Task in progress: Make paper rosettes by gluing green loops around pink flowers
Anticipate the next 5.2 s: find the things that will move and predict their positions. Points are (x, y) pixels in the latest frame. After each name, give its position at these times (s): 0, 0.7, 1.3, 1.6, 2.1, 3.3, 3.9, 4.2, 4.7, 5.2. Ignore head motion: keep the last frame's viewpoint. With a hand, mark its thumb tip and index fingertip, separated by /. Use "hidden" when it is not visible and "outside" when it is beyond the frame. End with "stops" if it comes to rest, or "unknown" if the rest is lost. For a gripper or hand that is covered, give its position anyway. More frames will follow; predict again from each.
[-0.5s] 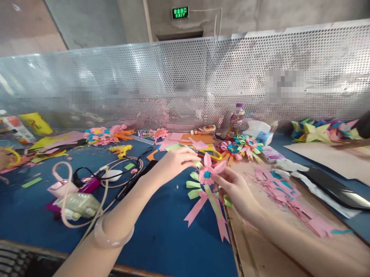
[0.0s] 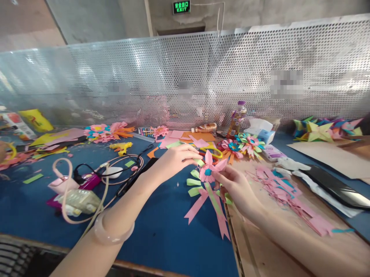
pink paper flower with blue center: (209, 172) (208, 170) (211, 165) (212, 165) (217, 171) (223, 173) (223, 171) (224, 170) (224, 173) (224, 174)
green paper loop: (200, 163) (200, 161) (200, 153) (198, 157) (199, 163) (205, 171) (207, 168) (208, 166) (208, 171) (208, 171)
left hand: (198, 162)/(206, 160) (198, 162)/(206, 156) (200, 155)/(203, 145) (201, 155)/(203, 154) (201, 160)/(209, 160) (200, 167)/(216, 169) (198, 167)/(215, 166) (202, 179)/(215, 161) (212, 182)/(219, 166) (210, 182)/(219, 169)
right hand: (213, 171)/(212, 175) (213, 170)/(212, 175) (215, 167)/(215, 172) (215, 167)/(215, 173) (223, 171)/(221, 173) (229, 172)/(224, 168) stops

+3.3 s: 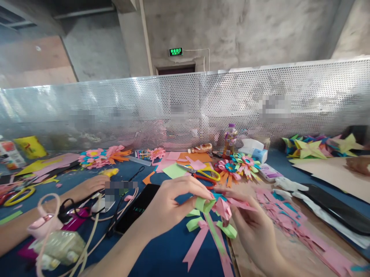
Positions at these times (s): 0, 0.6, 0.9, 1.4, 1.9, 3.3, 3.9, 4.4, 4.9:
pink paper flower with blue center: (222, 204) (222, 202) (223, 200) (224, 204) (224, 205) (225, 206) (217, 199) stops
green paper loop: (203, 204) (205, 200) (206, 198) (207, 203) (206, 204) (208, 210) (203, 191) (202, 188) (205, 183)
left hand: (199, 199)/(214, 202) (197, 198)/(212, 197) (201, 212)/(212, 191) (211, 217)/(216, 198) (209, 217)/(217, 201) (216, 238)/(216, 200) (212, 201)/(208, 180) (212, 196)/(204, 181) (208, 190)/(206, 177)
right hand: (229, 202)/(223, 197) (229, 203)/(226, 199) (229, 202)/(227, 200) (230, 203)/(225, 197) (232, 204)/(225, 197) (229, 209)/(228, 204) (221, 205)/(222, 208) (215, 199)/(215, 208) (216, 196)/(218, 205)

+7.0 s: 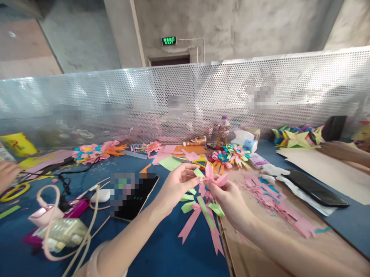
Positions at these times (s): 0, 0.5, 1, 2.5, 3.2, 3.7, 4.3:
pink paper flower with blue center: (209, 182) (212, 181) (208, 183) (201, 177) (200, 177) (210, 179) (219, 195)
green paper loop: (198, 173) (201, 173) (199, 171) (193, 165) (193, 165) (196, 175) (211, 209)
left hand: (202, 179)/(198, 168) (207, 186)/(205, 180) (202, 177)/(202, 180) (199, 172)/(197, 173) (198, 173)/(198, 174) (190, 165)/(206, 186) (217, 195)/(219, 198)
right hand: (206, 180)/(205, 186) (207, 179)/(207, 186) (205, 179)/(206, 187) (215, 172)/(216, 179) (213, 172)/(210, 177) (218, 183)/(214, 181) (239, 182)/(228, 179)

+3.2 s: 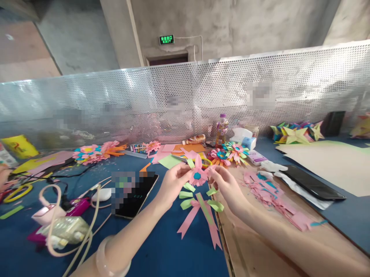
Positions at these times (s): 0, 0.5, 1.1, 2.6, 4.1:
pink paper flower with blue center: (198, 175) (207, 176) (217, 191) (232, 202) (230, 192)
green paper loop: (191, 163) (194, 172) (209, 205) (218, 210) (215, 197)
left hand: (196, 170)/(196, 172) (188, 163)/(203, 183) (214, 191)/(216, 194) (229, 214)/(230, 201) (222, 202)/(220, 194)
right hand: (210, 169)/(208, 174) (215, 180)/(212, 177) (236, 178)/(225, 176) (226, 202)/(226, 207) (225, 195)/(223, 197)

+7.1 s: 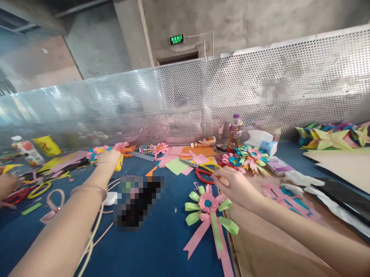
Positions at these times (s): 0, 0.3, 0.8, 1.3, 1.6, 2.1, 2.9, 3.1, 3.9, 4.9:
green paper loop: (195, 196) (195, 196) (195, 196) (195, 197) (174, 164) (163, 154) (164, 155) (164, 155) (162, 155) (157, 154)
yellow hot glue gun: (119, 162) (150, 136) (196, 144) (195, 146) (200, 147) (189, 158) (189, 160) (189, 160) (189, 161) (190, 154)
left hand: (123, 156)/(119, 156) (148, 146)/(143, 142) (186, 156)/(189, 153) (193, 199)/(190, 194) (172, 168)/(173, 166) (159, 156)/(163, 154) (161, 157)/(165, 155) (162, 157)/(165, 155) (161, 157)/(164, 155) (155, 153)/(157, 154)
right hand: (216, 177)/(212, 182) (194, 175)/(193, 182) (185, 151)/(184, 150) (187, 156)/(183, 162) (188, 156)/(185, 162) (180, 165)/(180, 175) (181, 168)/(181, 177) (181, 169)/(181, 177) (180, 171)/(181, 178) (180, 162)/(180, 171)

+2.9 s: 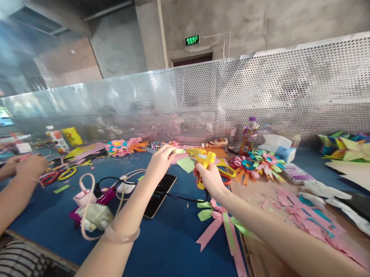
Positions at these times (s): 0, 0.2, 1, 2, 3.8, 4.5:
green paper loop: (180, 151) (179, 151) (178, 151) (173, 149) (146, 139) (202, 168)
yellow hot glue gun: (202, 158) (202, 158) (202, 159) (203, 152) (129, 165) (129, 165)
left hand: (177, 152)/(181, 151) (177, 153)/(180, 151) (177, 152)/(180, 151) (171, 149)/(172, 149) (144, 142)/(143, 144) (202, 169)/(200, 166)
right hand: (195, 165)/(196, 173) (196, 165)/(196, 173) (194, 167)/(195, 174) (195, 158)/(195, 167) (166, 167)/(166, 163) (222, 195)/(226, 199)

